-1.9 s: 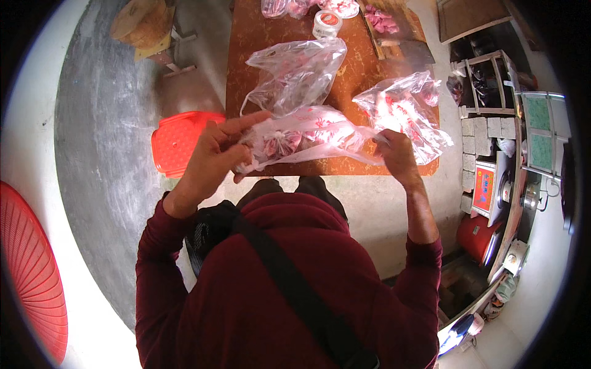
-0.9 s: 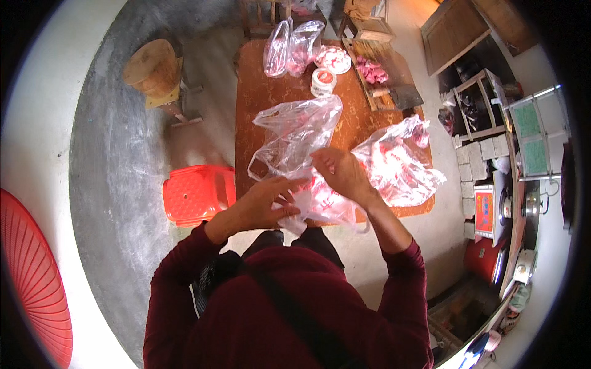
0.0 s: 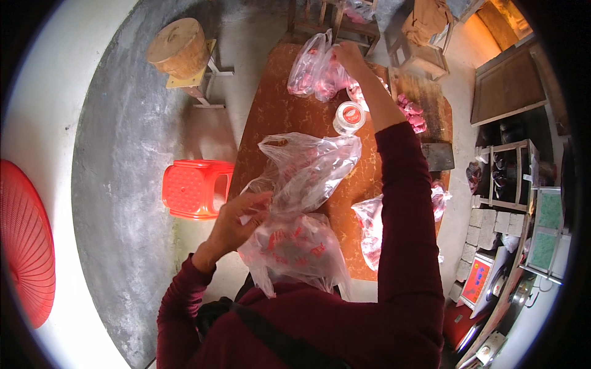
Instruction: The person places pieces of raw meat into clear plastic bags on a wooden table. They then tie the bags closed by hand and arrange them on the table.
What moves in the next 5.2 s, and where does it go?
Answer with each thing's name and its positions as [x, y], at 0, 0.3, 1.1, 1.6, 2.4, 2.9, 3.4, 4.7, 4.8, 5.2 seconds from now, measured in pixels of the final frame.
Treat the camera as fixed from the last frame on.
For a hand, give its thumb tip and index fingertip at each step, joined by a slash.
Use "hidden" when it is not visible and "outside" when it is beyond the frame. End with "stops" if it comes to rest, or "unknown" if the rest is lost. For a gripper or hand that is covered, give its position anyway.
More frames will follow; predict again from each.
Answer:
small clear bag of meat: [331, 76] [310, 85] [256, 358] outside [254, 353] outside outside [347, 209] stops
left hand: [262, 217]/[266, 195] [260, 181]/[237, 138] [283, 228]/[292, 208] [277, 249]/[298, 237] [283, 270]/[292, 260] [280, 284]/[283, 275] [406, 267]/[398, 258] [340, 202]/[340, 201] [339, 202]/[340, 201] [335, 198]/[337, 195]
right hand: [324, 49]/[326, 49] [319, 10]/[319, 20] [173, 213]/[178, 216] [259, 294]/[235, 287] [288, 272]/[293, 271] [315, 288]/[312, 285] [375, 226]/[364, 224] [345, 204]/[342, 208] [347, 204]/[345, 206] [342, 201]/[344, 196]

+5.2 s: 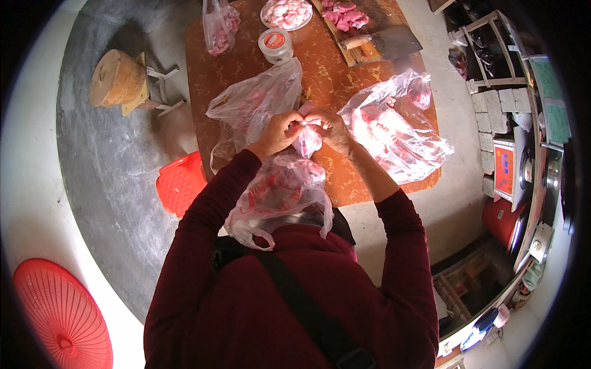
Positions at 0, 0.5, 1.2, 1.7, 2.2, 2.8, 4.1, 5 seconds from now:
small clear bag of meat: [220, 28] [220, 28] [220, 28] [220, 28] [220, 28] [211, 26] [338, 215] [341, 256]
left hand: [302, 126]/[303, 122] [299, 121]/[299, 116] [295, 122]/[300, 117] [302, 124]/[302, 118] [211, 1]/outside [184, 10]/[186, 9] [354, 227]/[367, 196] [356, 267]/[363, 261]
right hand: [309, 127]/[307, 120] [307, 122]/[306, 116] [305, 125]/[305, 120] [316, 127]/[318, 129] [337, 120]/[335, 113] [295, 76]/[301, 62] [299, 325]/outside [375, 271]/[377, 256]

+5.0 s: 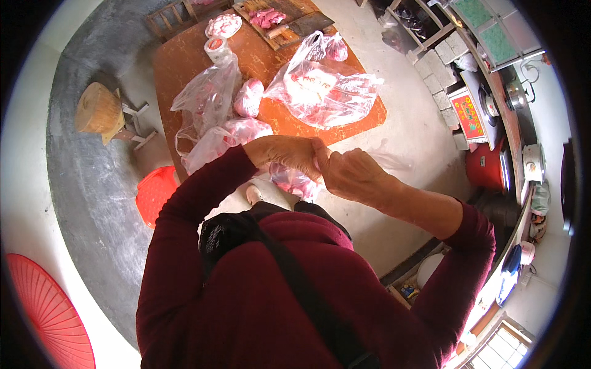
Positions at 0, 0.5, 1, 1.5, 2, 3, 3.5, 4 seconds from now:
small clear bag of meat: [297, 180] [306, 168] [346, 142] [352, 84] [303, 135] [301, 139] stops
left hand: [315, 182]/[321, 176] [331, 161]/[337, 154] [364, 130]/[366, 123] [349, 61]/[353, 56] [307, 123]/[307, 118] [296, 130]/[296, 128] stops
right hand: [332, 171]/[322, 147] [334, 143]/[339, 162] [370, 97]/[381, 91] [342, 72]/[336, 89] [310, 122]/[313, 129] [303, 129]/[298, 121] stops

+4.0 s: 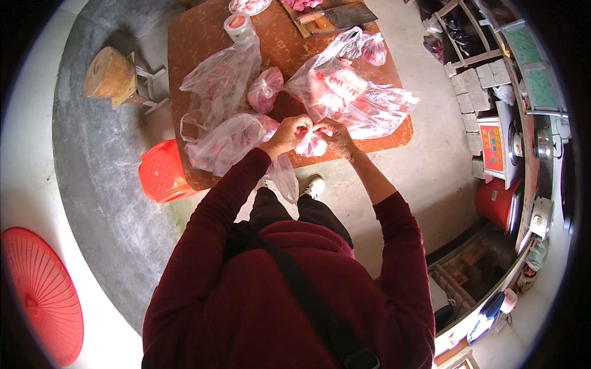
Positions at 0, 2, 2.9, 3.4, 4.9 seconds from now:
large clear plastic carrier bag: [222, 85] [227, 81] [240, 76] [242, 73] [217, 66]
small clear bag of meat: [265, 90] [265, 90] [265, 90] hidden [231, 67]
small clear bag of meat: [311, 142] [307, 144] [272, 111] [238, 91] [213, 87]
left hand: [309, 132]/[310, 128] [212, 98]/[199, 97] [221, 80]/[220, 79] [217, 74]/[213, 79] [187, 97]/[193, 90]
right hand: [315, 133]/[312, 130] [309, 141]/[301, 131] [275, 100]/[277, 97] [240, 70]/[242, 76] [212, 75]/[218, 75]

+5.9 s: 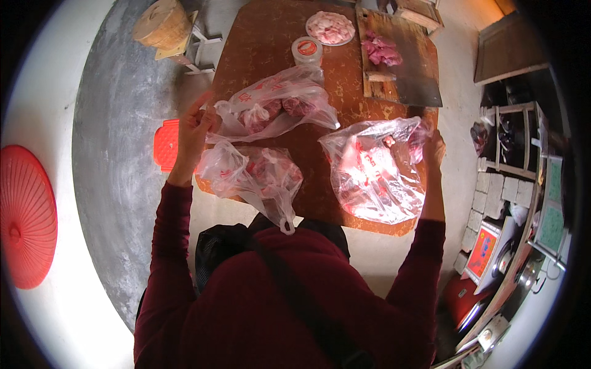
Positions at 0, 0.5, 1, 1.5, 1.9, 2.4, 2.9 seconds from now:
plastic carrier bag of meat with red print: [254, 175] [254, 175] [254, 175] [254, 175] [254, 175] [253, 182] [260, 187]
large clear plastic carrier bag: [272, 106] [271, 101] [264, 100] [289, 94] [275, 100] [282, 101] [282, 101]
small knotted bag of meat: [418, 143] [296, 142] [289, 101] hidden hidden hidden hidden
left hand: [212, 111]/[213, 92] [226, 116]/[218, 84] [216, 116]/[216, 87] [224, 79]/[229, 56] [250, 78]/[257, 54] [236, 165]/[236, 145] [228, 153]/[234, 138]
right hand: [428, 134]/[431, 134] [311, 122]/[315, 126] [301, 94]/[303, 85] [320, 110]/[337, 104] [269, 63]/[264, 73] [262, 228]/[286, 188] [294, 243]/[302, 212]

